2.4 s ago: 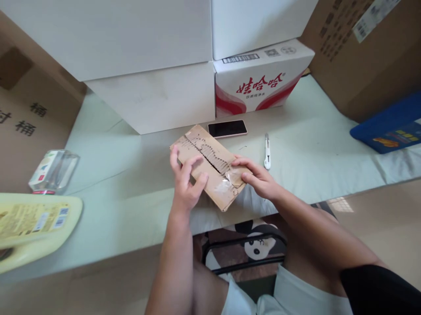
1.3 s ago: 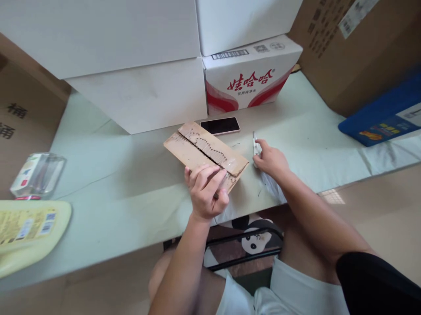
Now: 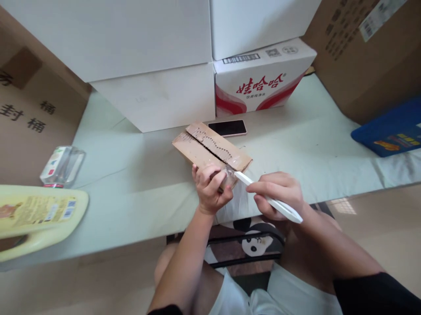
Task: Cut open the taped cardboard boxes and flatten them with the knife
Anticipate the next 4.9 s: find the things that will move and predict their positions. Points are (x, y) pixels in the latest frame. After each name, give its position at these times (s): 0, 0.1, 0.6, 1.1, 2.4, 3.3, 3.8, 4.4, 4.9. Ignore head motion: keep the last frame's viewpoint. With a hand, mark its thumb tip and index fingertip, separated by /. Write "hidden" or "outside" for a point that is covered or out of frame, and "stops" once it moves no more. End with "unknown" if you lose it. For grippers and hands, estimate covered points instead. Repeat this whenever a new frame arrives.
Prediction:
small brown cardboard box: (212, 154) (210, 153) (210, 152) (211, 154) (193, 152) (211, 170) (204, 175) (201, 172) (241, 182)
white utility knife: (266, 195) (266, 194) (262, 181) (308, 177) (253, 152) stops
left hand: (227, 182)/(227, 174) (227, 183)/(226, 175) (228, 184)/(227, 174) (223, 188)/(224, 175) (152, 179)/(165, 171) (177, 176)/(167, 165) unknown
right hand: (255, 191)/(245, 194) (254, 189)/(245, 193) (255, 176)/(246, 179) (301, 174)/(273, 164) (220, 178)/(221, 157) (245, 159)/(246, 166) (250, 159)/(244, 167) (240, 168)/(239, 165) (280, 195)/(282, 194)

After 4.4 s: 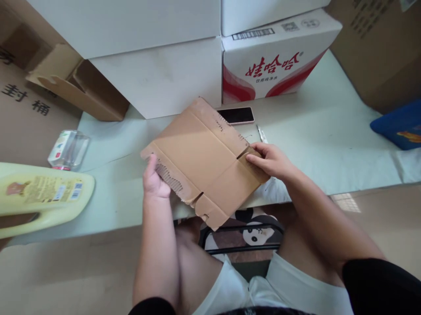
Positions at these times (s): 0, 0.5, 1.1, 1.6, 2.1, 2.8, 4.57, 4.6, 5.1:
small brown cardboard box: (205, 160) (246, 172) (404, 75) hidden hidden hidden hidden hidden hidden
small brown cardboard box: (82, 85) (82, 85) (82, 85) (82, 85) (82, 85) (120, 139) (204, 124) (207, 122) (222, 144)
left hand: (155, 152)/(166, 150) (181, 156)/(186, 154) (190, 151)/(193, 154) (176, 152)/(182, 153) (138, 163)/(144, 160) (89, 196)/(81, 200) (182, 148)/(196, 153) (185, 149)/(200, 154) (195, 161)/(196, 163)
right hand: (246, 157)/(245, 155) (287, 185)/(289, 186) (379, 111)/(385, 117) (290, 124)/(290, 122) (119, 133)/(114, 131) (141, 148)/(145, 151) (238, 173)/(233, 144) (239, 171)/(234, 143) (262, 162)/(245, 150)

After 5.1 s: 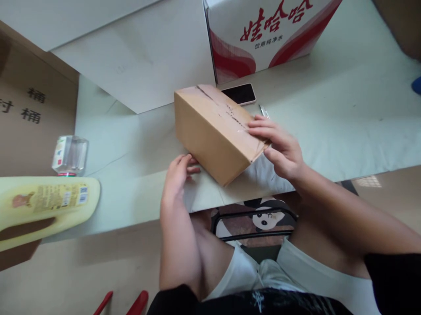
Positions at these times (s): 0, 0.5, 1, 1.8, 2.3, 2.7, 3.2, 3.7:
small brown cardboard box: (217, 133) (199, 154) (203, 151) (215, 148) (215, 145) stops
white utility knife: (264, 112) (264, 112) (270, 126) (303, 139) (291, 168) (279, 194) (283, 184) (291, 175)
left hand: (191, 154)/(193, 156) (178, 151)/(174, 139) (184, 153)/(188, 143) (212, 174)/(222, 159) (229, 181)/(237, 166) stops
right hand: (264, 151)/(243, 138) (243, 189)/(224, 176) (269, 140)/(267, 132) (291, 145)/(288, 128) unknown

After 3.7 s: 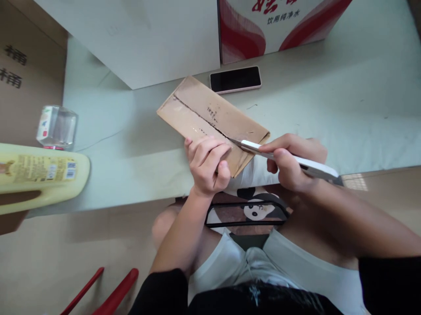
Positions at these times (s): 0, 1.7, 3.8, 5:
small brown cardboard box: (213, 123) (188, 104) (200, 135) (230, 109)
white utility knife: (289, 160) (258, 126) stops
left hand: (223, 162)/(233, 148) (165, 130)/(160, 132) (143, 129)/(157, 136) (151, 123)/(165, 124)
right hand: (271, 150)/(258, 157) (230, 142)/(226, 126) (262, 120)/(256, 126) (279, 145)/(280, 152)

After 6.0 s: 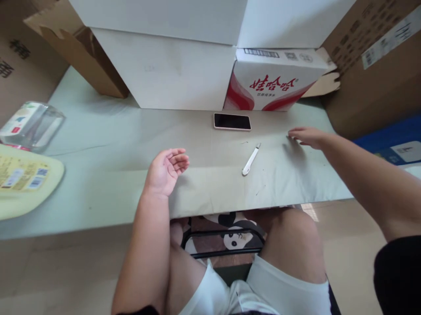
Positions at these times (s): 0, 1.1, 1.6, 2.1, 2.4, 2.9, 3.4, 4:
small brown cardboard box: (86, 57) (74, 58) (86, 130) (215, 155) (226, 157) (227, 161) (227, 163) (212, 130)
left hand: (171, 152)/(182, 152) (118, 154)/(124, 156) (27, 178)/(34, 166) (164, 153)/(179, 156) (181, 149)/(192, 150) (189, 152)/(191, 141) (184, 147)/(190, 145) (150, 147)/(158, 143)
right hand: (288, 132)/(286, 134) (77, 75)/(79, 72) (130, 145)/(144, 151) (248, 176)/(254, 170) (259, 180)/(275, 150) (257, 179)/(244, 167) (263, 184)/(249, 169) (233, 185)/(223, 162)

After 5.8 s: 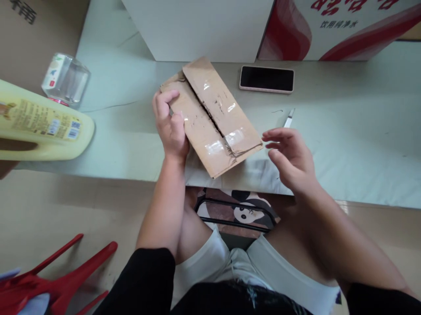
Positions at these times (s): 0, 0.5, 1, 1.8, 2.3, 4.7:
small brown cardboard box: hidden (221, 116) (232, 117) stops
white utility knife: (288, 121) (286, 134) (335, 152) (280, 186) (290, 190) hidden
right hand: (267, 150)/(263, 134) (278, 154)/(281, 151) (305, 192)/(324, 176) (276, 195)/(271, 194) (283, 191)/(273, 189) (264, 158)/(265, 148)

